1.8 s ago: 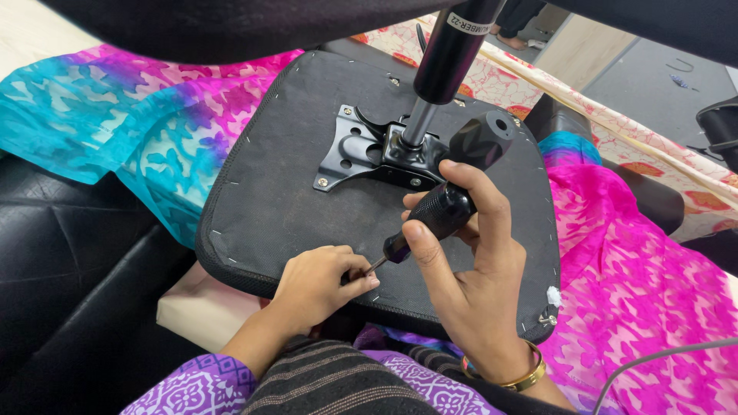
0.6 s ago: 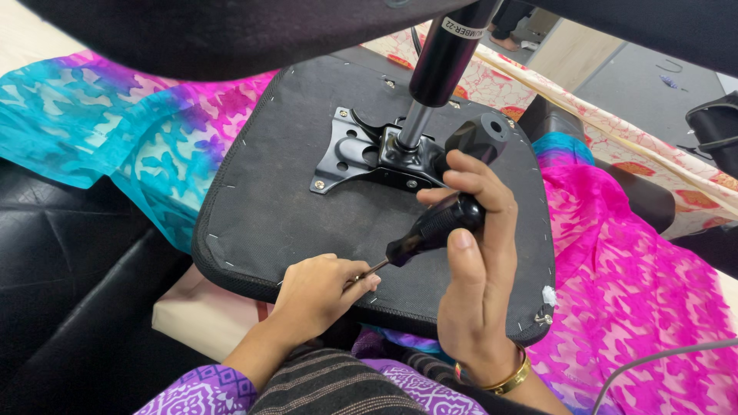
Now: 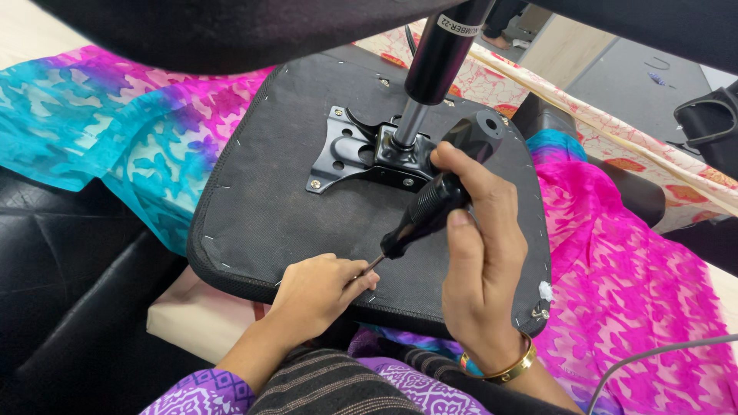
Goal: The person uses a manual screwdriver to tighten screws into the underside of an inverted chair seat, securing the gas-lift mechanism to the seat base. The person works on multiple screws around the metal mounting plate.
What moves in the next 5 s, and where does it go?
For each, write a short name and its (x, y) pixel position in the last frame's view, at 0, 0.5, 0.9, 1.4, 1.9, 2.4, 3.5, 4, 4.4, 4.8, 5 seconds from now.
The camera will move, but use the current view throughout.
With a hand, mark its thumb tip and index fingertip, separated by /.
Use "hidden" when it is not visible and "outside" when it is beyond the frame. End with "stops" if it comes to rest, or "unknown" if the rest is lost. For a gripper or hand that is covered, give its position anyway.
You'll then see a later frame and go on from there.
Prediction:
black-handled screwdriver: (420, 219) (411, 225) (412, 221) (407, 224) (412, 226) (410, 223) (400, 224) (399, 221) (407, 226) stops
right hand: (458, 206)/(448, 163) (445, 212)/(439, 164) (450, 210)/(452, 171) (438, 218)/(449, 177) (452, 213)/(439, 173) (450, 219)/(433, 171) (433, 222)/(430, 174) (417, 214)/(419, 179) (439, 220)/(437, 179) (417, 221)/(426, 188) (434, 231)/(429, 186)

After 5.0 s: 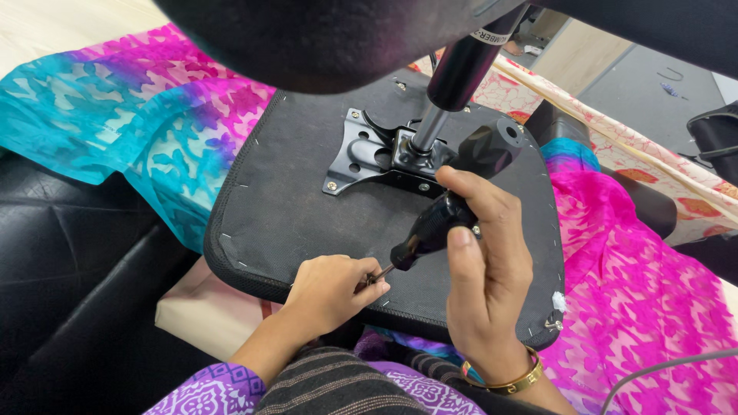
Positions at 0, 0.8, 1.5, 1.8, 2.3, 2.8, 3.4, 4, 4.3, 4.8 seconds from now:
black-handled screwdriver: (424, 235) (433, 231) (432, 232) (424, 207) (363, 234) (434, 236) (452, 230) (450, 229) (429, 212) (417, 215)
left hand: (388, 286)/(373, 283) (383, 288)/(372, 278) (383, 293)/(377, 270) (380, 284)/(384, 271) (363, 284)/(366, 278) (381, 284)/(378, 274) (381, 279)/(387, 275) (386, 281)/(383, 275) (383, 280)/(384, 270) (381, 276)/(377, 271)
right hand: (454, 238)/(452, 193) (468, 219)/(473, 176) (432, 221)/(474, 187) (452, 220)/(478, 158) (366, 280)/(366, 233) (396, 271)/(389, 223) (397, 266)/(401, 237) (395, 263)/(398, 242) (401, 257)/(401, 221) (386, 263)/(388, 237)

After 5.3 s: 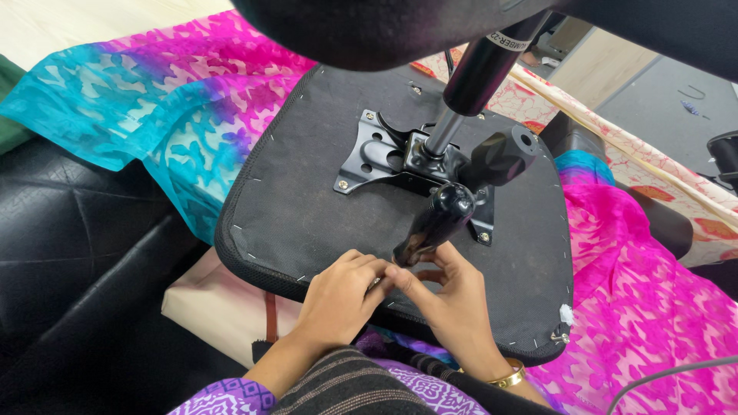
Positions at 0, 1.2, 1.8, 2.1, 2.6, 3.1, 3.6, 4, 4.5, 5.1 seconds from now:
black-handled screwdriver: (428, 232) (434, 241) (455, 252) (447, 236) (431, 230) (427, 227) (434, 226) (430, 223) (417, 231) (444, 242)
right hand: (393, 269)/(402, 251) (390, 277)/(401, 263) (393, 279)/(401, 270) (397, 274)/(395, 253) (394, 274)/(410, 263) (392, 275)/(395, 263) (396, 269)/(390, 251) (393, 273)/(414, 270) (389, 275)/(388, 256) (395, 275)/(386, 253)

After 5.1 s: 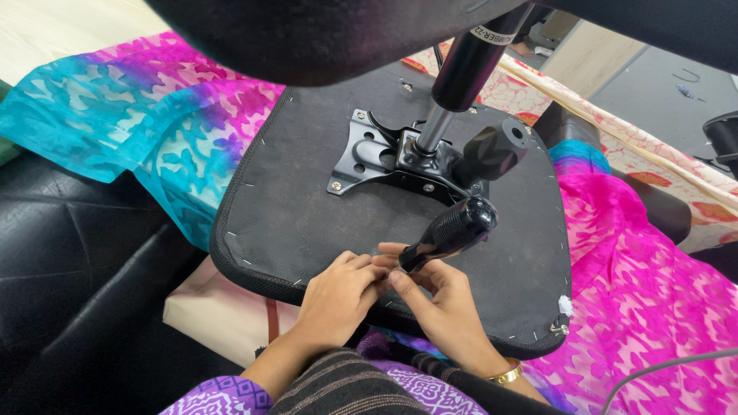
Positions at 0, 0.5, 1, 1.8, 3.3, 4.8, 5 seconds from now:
black-handled screwdriver: (441, 239) (449, 250) (423, 225) (434, 216) (436, 230) (411, 209) (428, 216)
right hand: (393, 273)/(383, 252) (389, 277)/(389, 256) (391, 268)/(387, 259) (393, 265)/(396, 253) (386, 267)/(399, 262) (389, 260)/(402, 223) (395, 259)/(393, 221)

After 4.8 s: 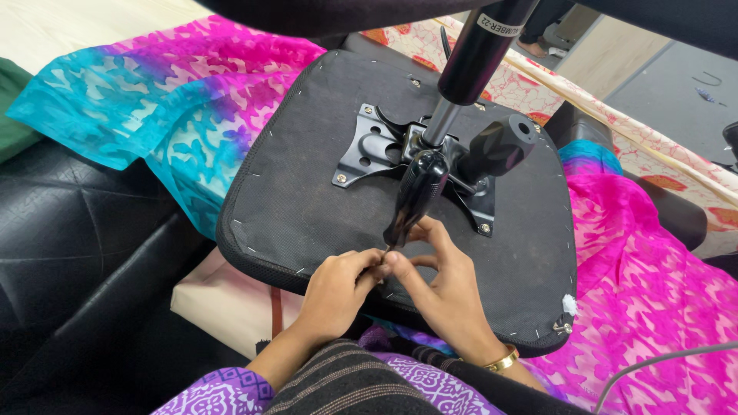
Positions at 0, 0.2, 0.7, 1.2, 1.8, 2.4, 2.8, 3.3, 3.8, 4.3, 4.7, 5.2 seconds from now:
black-handled screwdriver: (412, 203) (429, 210) (431, 214) (439, 223) (441, 225) (424, 223) (425, 220) (415, 216) (425, 216) (425, 222) (427, 212) (426, 206)
left hand: (389, 267)/(385, 265) (389, 269)/(389, 265) (391, 272)/(387, 268) (397, 274)/(392, 270) (398, 275)/(398, 269) (396, 273)/(393, 265) (395, 281)/(387, 274) (415, 262)/(408, 226) (422, 255)/(418, 216) (432, 255)/(422, 218) (431, 246)/(419, 210) (426, 243)/(417, 220)
right hand: (389, 254)/(403, 217) (396, 253)/(394, 215) (393, 254)/(418, 199) (389, 246)/(419, 233) (410, 230)/(485, 179) (442, 221)/(471, 187) (409, 214)/(456, 180) (433, 220)/(446, 180) (431, 221)/(449, 178) (441, 229)/(442, 183) (436, 209)/(443, 163) (408, 205)/(428, 168)

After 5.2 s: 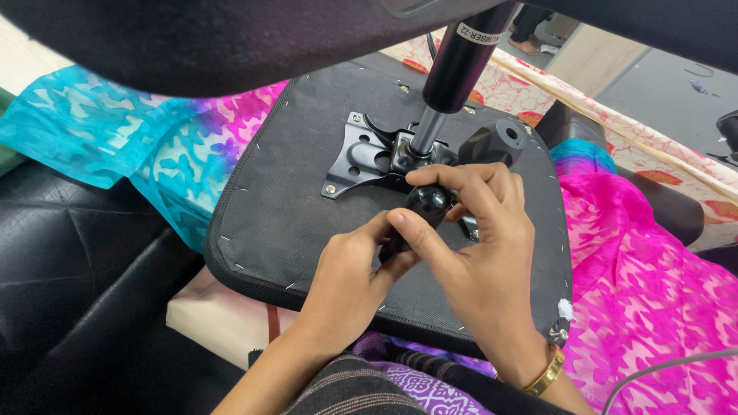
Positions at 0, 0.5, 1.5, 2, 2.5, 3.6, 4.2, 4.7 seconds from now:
black-handled screwdriver: (416, 214) (417, 208) (411, 238) (418, 221) (417, 223) (420, 239) (437, 242) (431, 240)
left hand: (418, 252)/(408, 227) (424, 247)/(410, 229) (435, 259)/(437, 250) (439, 243)/(443, 235) (437, 253)/(437, 253) (450, 260)/(436, 264) (451, 255)/(437, 259) (448, 258)/(441, 252)
right hand: (397, 214)/(417, 176) (400, 208)/(431, 178) (417, 249)/(410, 201) (394, 223)/(413, 183) (406, 236)/(413, 186) (411, 244)/(409, 201) (401, 237)/(416, 214) (393, 232)/(417, 222)

